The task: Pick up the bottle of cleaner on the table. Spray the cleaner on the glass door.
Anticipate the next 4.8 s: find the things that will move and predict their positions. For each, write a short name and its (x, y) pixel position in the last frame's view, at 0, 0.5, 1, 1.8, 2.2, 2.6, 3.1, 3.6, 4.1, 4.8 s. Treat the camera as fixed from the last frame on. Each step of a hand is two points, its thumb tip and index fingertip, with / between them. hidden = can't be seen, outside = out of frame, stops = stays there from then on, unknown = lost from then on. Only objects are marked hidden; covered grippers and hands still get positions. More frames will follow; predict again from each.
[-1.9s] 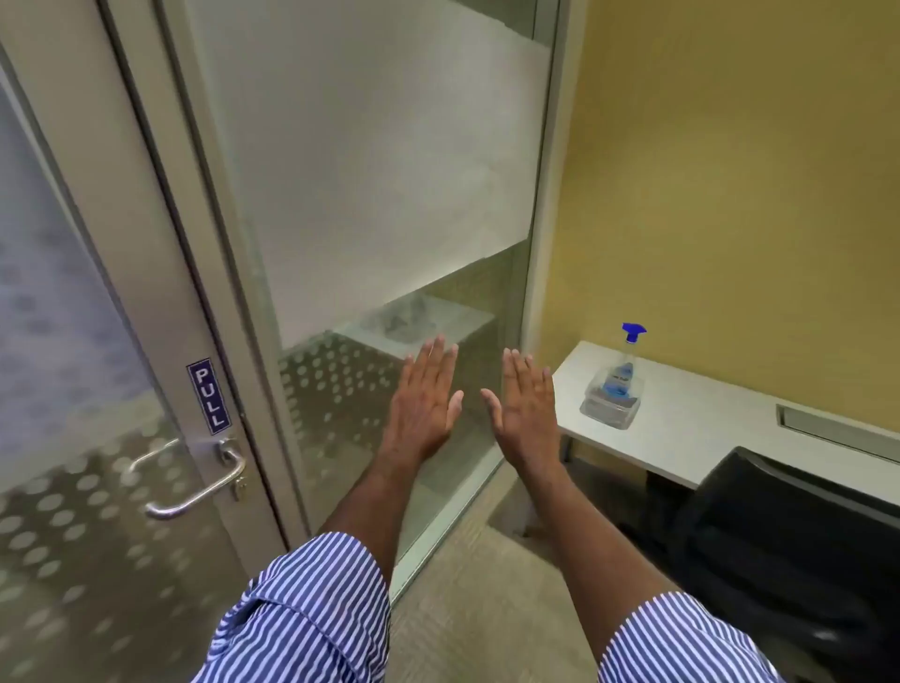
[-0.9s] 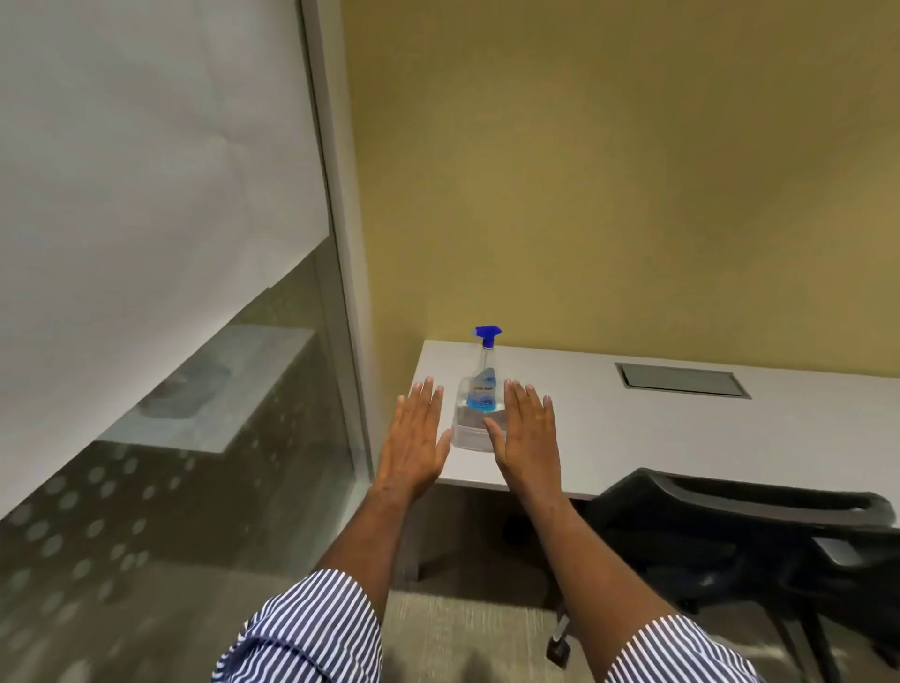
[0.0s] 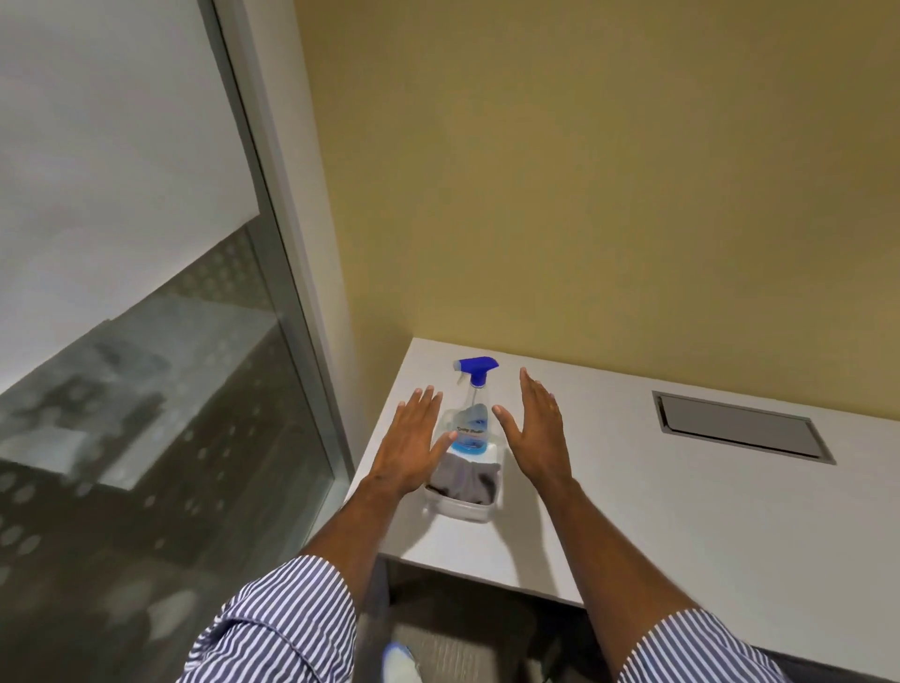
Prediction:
spray bottle of cleaner with blue nozzle: (472, 417) (472, 417) (471, 416) (465, 364) (451, 309) (403, 301) (253, 395) outside hidden hidden
left hand: (450, 427)/(435, 387) (465, 411)/(452, 380) (485, 410)/(469, 387) (471, 358)/(459, 355) (451, 298)/(442, 310) (396, 287)/(393, 311) (229, 396)/(219, 396) unknown
right hand: (501, 405)/(524, 372) (471, 384)/(491, 363) (465, 381)/(466, 368) (462, 289)/(459, 289) (435, 220)/(431, 227) (375, 196)/(368, 192) (121, 299)/(70, 316) unknown

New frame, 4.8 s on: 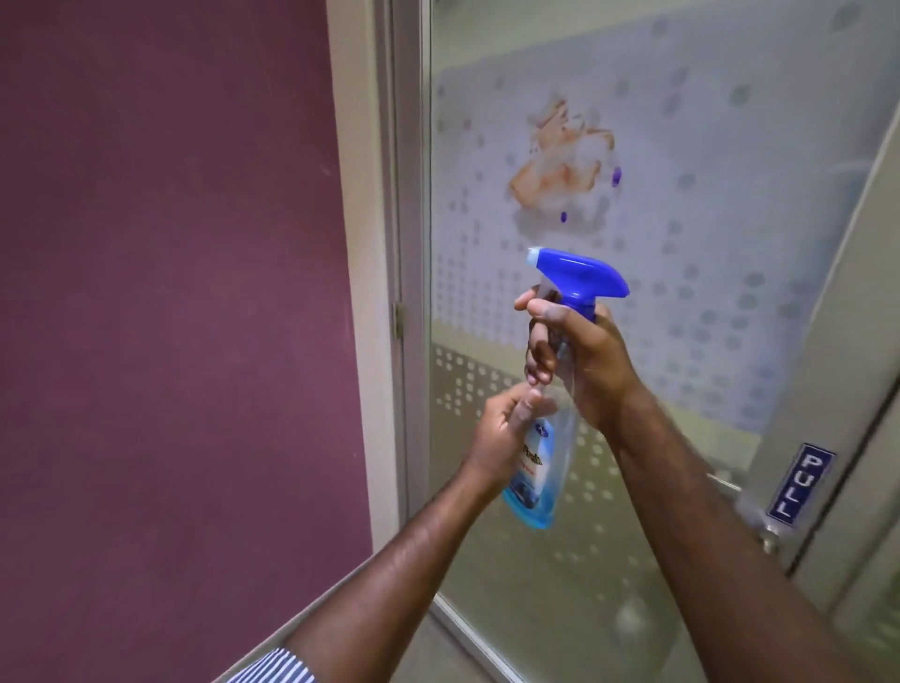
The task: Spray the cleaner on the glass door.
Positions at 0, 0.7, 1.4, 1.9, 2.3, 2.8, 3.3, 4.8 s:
spray bottle of cleaner with blue nozzle: (553, 404) (506, 283) (504, 176) (494, 166) (504, 164) (560, 166) (572, 191) outside
left hand: (543, 381)/(554, 400) (488, 282)/(504, 275) (502, 195)/(525, 181) (484, 178)/(516, 165) (489, 173)/(525, 159) (544, 177)/(583, 167) (556, 202)/(600, 192) outside
right hand: (529, 307)/(518, 308) (487, 204)/(489, 210) (491, 101)/(499, 97) (483, 93)/(492, 95) (498, 86)/(505, 93) (562, 75)/(573, 88) (574, 104)/(586, 106) outside

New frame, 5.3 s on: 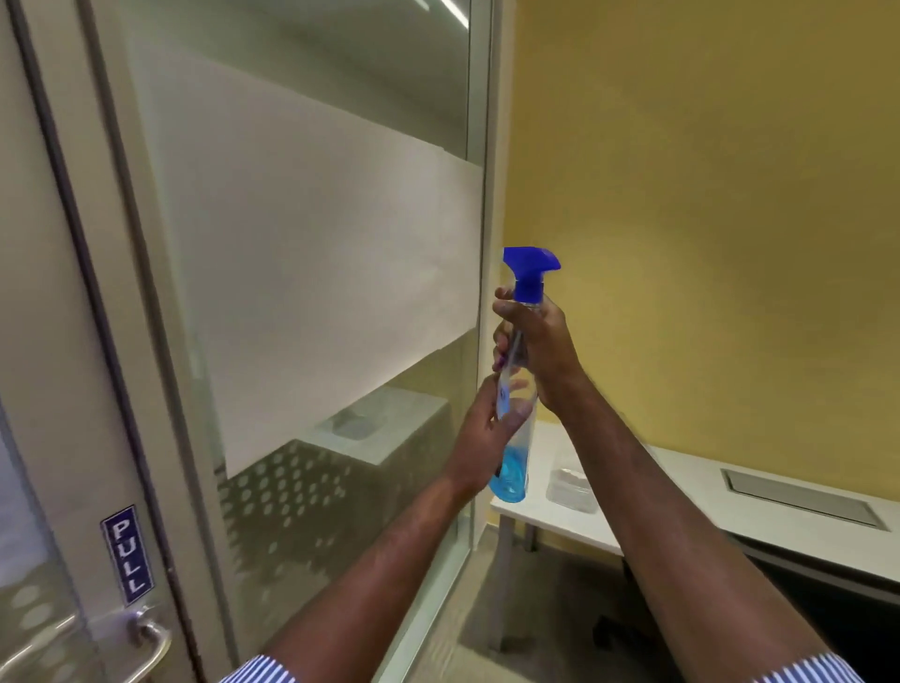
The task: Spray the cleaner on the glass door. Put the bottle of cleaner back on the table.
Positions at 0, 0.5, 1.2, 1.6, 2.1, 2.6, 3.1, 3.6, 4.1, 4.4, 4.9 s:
spray bottle of cleaner with blue nozzle: (517, 387) (586, 384) (601, 353) (625, 357) (651, 368) (645, 394) (642, 431) (638, 447) stops
left hand: (530, 393)/(522, 366) (596, 385)/(587, 362) (606, 352)/(605, 345) (632, 357)/(629, 349) (655, 376)/(650, 365) (648, 401)/(642, 393) (644, 436)/(637, 430) (640, 452)/(630, 446) (641, 450)/(630, 446) (635, 448)/(626, 442) (598, 438)/(592, 428)
right hand: (494, 304)/(497, 301) (566, 319)/(562, 315) (591, 311)/(587, 307) (616, 319)/(613, 320) (646, 334)/(643, 340) (644, 371)/(644, 369) (641, 413)/(641, 409) (641, 433)/(636, 423) (641, 437)/(639, 431) (638, 437)/(638, 428) (632, 436)/(654, 434)

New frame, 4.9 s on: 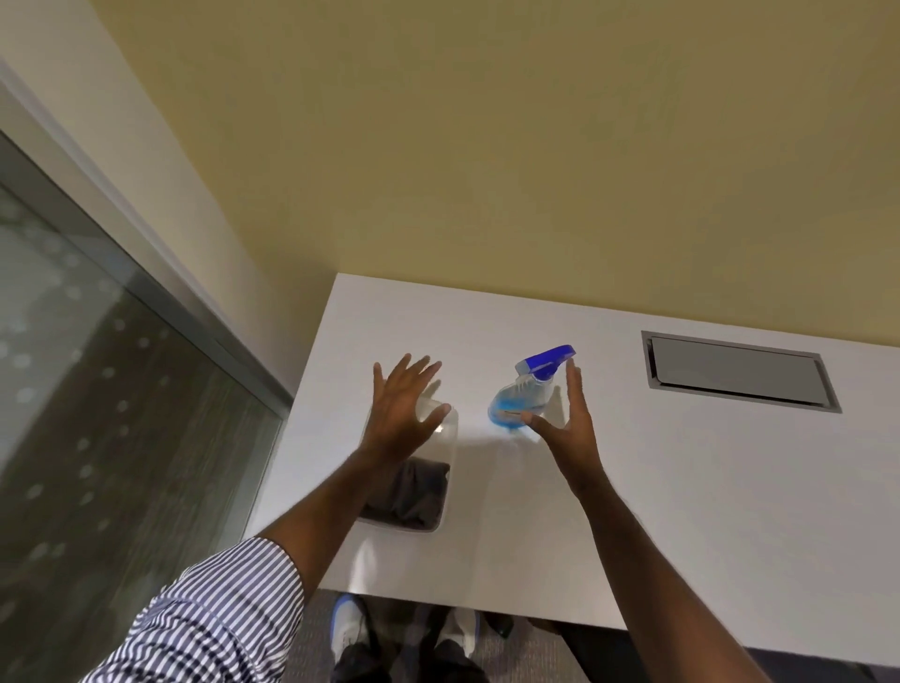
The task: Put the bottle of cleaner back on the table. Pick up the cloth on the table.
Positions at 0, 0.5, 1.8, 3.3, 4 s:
gray cloth: (411, 493) (411, 493) (402, 486) (387, 456) (157, 518)
left hand: (447, 401)/(436, 363) (395, 452)/(384, 407) (375, 466)/(371, 461) (338, 433)/(343, 435) (34, 546)/(36, 501)
right hand: (518, 409)/(563, 366) (460, 452)/(506, 423) (422, 480)/(429, 475) (421, 460)/(426, 438) (272, 459)/(238, 428)

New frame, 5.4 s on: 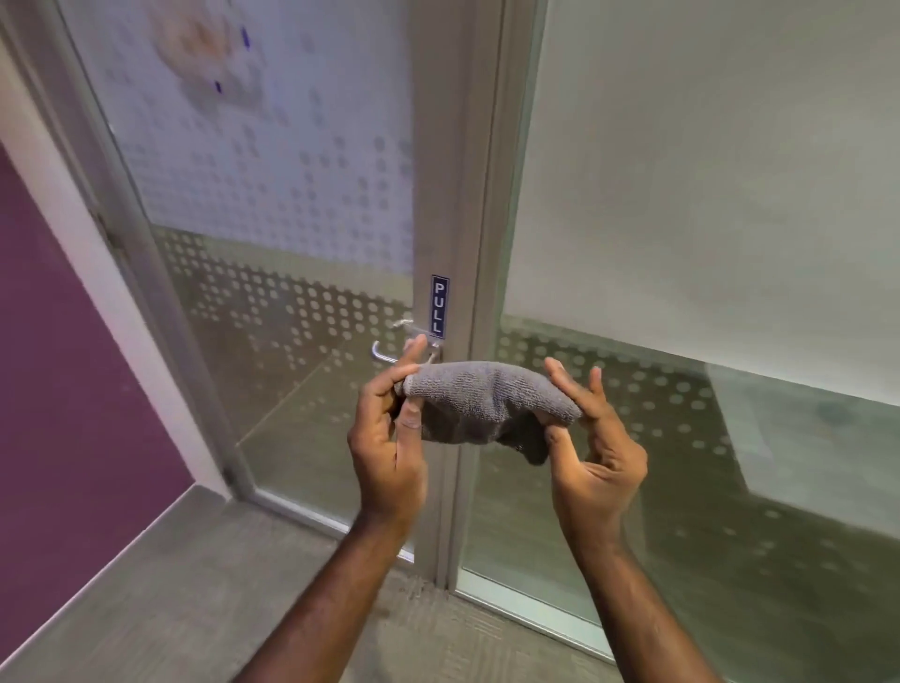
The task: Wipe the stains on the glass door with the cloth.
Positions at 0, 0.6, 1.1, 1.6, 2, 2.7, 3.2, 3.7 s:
gray cloth: (485, 406) (218, 335) (187, 243) (199, 187) (201, 186) (174, 193) (184, 175) (198, 152)
left hand: (414, 386)/(417, 358) (134, 324)/(133, 299) (117, 236)/(115, 217) (151, 193)/(152, 179) (173, 148)/(198, 145) (199, 154)/(229, 175) (200, 141)/(203, 139) (185, 136)/(189, 137)
right hand: (549, 423)/(554, 379) (292, 342)/(287, 302) (252, 247)/(237, 215) (241, 180)/(233, 160) (229, 169)/(209, 151) (159, 153)/(160, 150) (188, 147)/(206, 129) (214, 118)/(215, 112)

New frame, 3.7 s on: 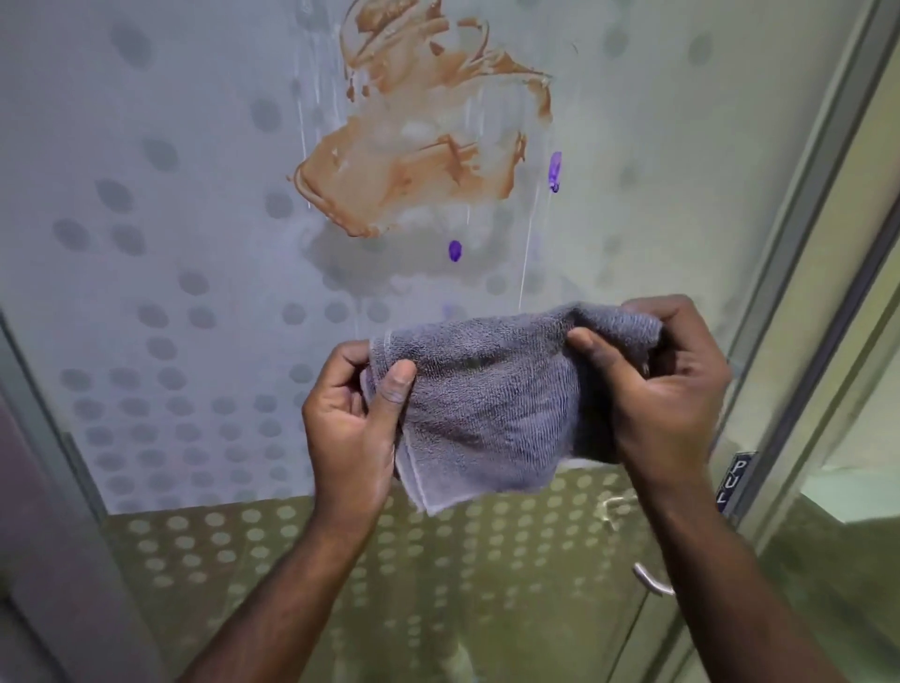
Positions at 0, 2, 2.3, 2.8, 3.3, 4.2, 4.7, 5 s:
gray cloth: (506, 401) (678, 431) (599, 261) (563, 285) (551, 308) (616, 275) (509, 269) (592, 119)
left hand: (404, 362)/(398, 359) (498, 537)/(520, 405) (293, 268)/(236, 150) (200, 230)/(143, 134) (201, 231)/(132, 124) (196, 228)/(126, 123) stops
right hand: (574, 331)/(615, 324) (753, 450)/(664, 389) (491, 336)/(548, 242) (477, 285)/(567, 264) (499, 312)/(552, 257) (594, 257)/(659, 205) (457, 298)/(491, 210) (582, 108)/(639, 2)

